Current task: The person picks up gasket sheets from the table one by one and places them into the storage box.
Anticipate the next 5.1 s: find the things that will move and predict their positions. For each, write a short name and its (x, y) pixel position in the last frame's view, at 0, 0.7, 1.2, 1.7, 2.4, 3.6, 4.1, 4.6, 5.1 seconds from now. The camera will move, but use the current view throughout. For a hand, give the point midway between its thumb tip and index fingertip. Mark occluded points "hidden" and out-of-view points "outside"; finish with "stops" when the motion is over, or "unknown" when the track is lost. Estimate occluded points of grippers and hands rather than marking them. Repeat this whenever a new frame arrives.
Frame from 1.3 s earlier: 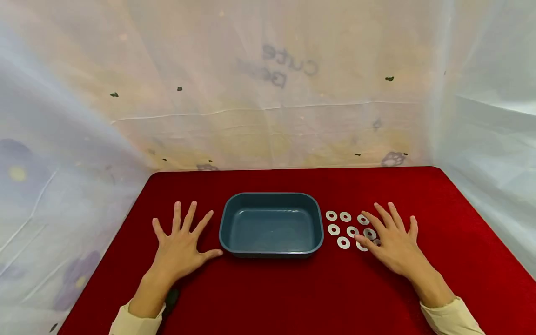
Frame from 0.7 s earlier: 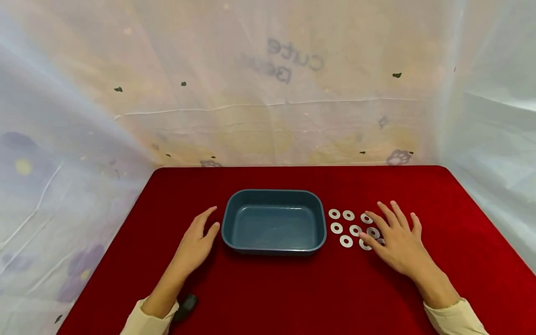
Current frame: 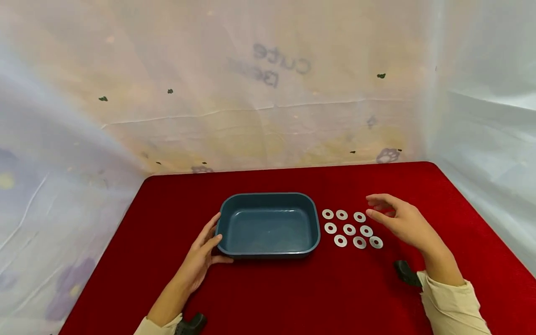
silver metal ring gasket: (376, 242) (376, 243) (380, 243) (379, 241) (377, 237) (373, 214) (368, 213) (361, 213) (355, 215)
right hand: (364, 209) (375, 247) (376, 248) (376, 247) (374, 243) (369, 218) (363, 217) (356, 217) (350, 219)

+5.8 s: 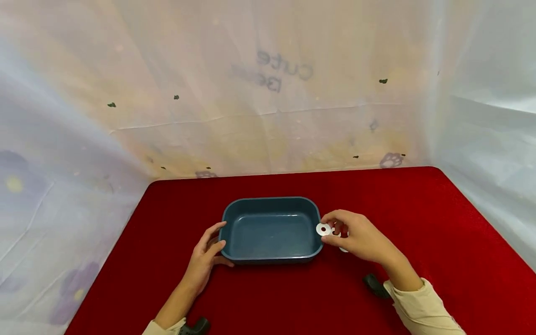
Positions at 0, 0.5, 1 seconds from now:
silver metal ring gasket: (323, 230) (311, 231) (313, 232)
right hand: (319, 233) (307, 236) (307, 235)

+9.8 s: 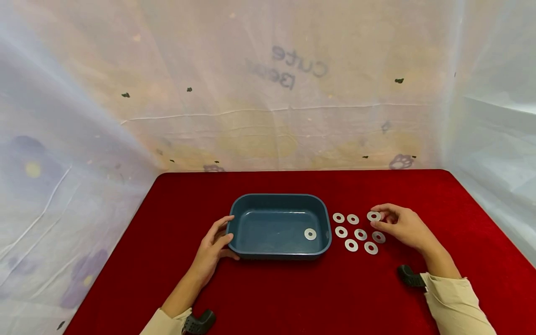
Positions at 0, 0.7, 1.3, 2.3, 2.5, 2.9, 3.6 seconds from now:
silver metal ring gasket: (374, 216) (373, 215) (373, 214) (365, 213) (362, 213) (354, 215) (334, 215)
right hand: (370, 219) (369, 217) (368, 216) (361, 216) (358, 216) (352, 217) (330, 217)

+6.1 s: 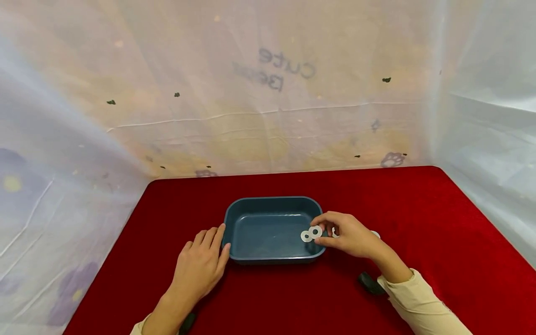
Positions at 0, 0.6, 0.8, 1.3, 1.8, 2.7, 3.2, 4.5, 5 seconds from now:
silver metal ring gasket: (315, 232) (313, 232) (314, 232) (308, 247) stops
left hand: (223, 237) (236, 245) (227, 240) (226, 240) (226, 239) (225, 240) (225, 239) (224, 235) (221, 236)
right hand: (310, 236) (308, 236) (309, 235) (310, 234) (328, 220) (348, 220) (368, 235) stops

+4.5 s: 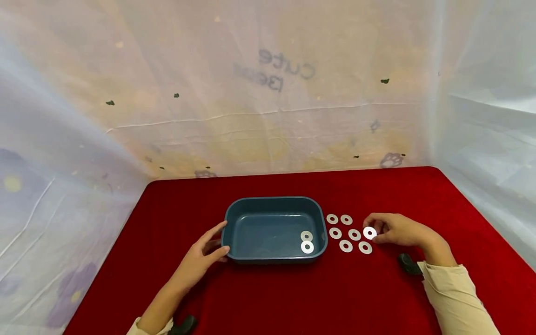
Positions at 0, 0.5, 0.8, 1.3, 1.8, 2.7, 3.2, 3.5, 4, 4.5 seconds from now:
silver metal ring gasket: (369, 233) (369, 233) (369, 233) (369, 232) (368, 226) (369, 220) (370, 217) (369, 216) (368, 215) (365, 213)
right hand: (366, 236) (366, 236) (366, 236) (365, 236) (365, 231) (365, 223) (365, 221) (365, 219) (363, 218) (360, 216)

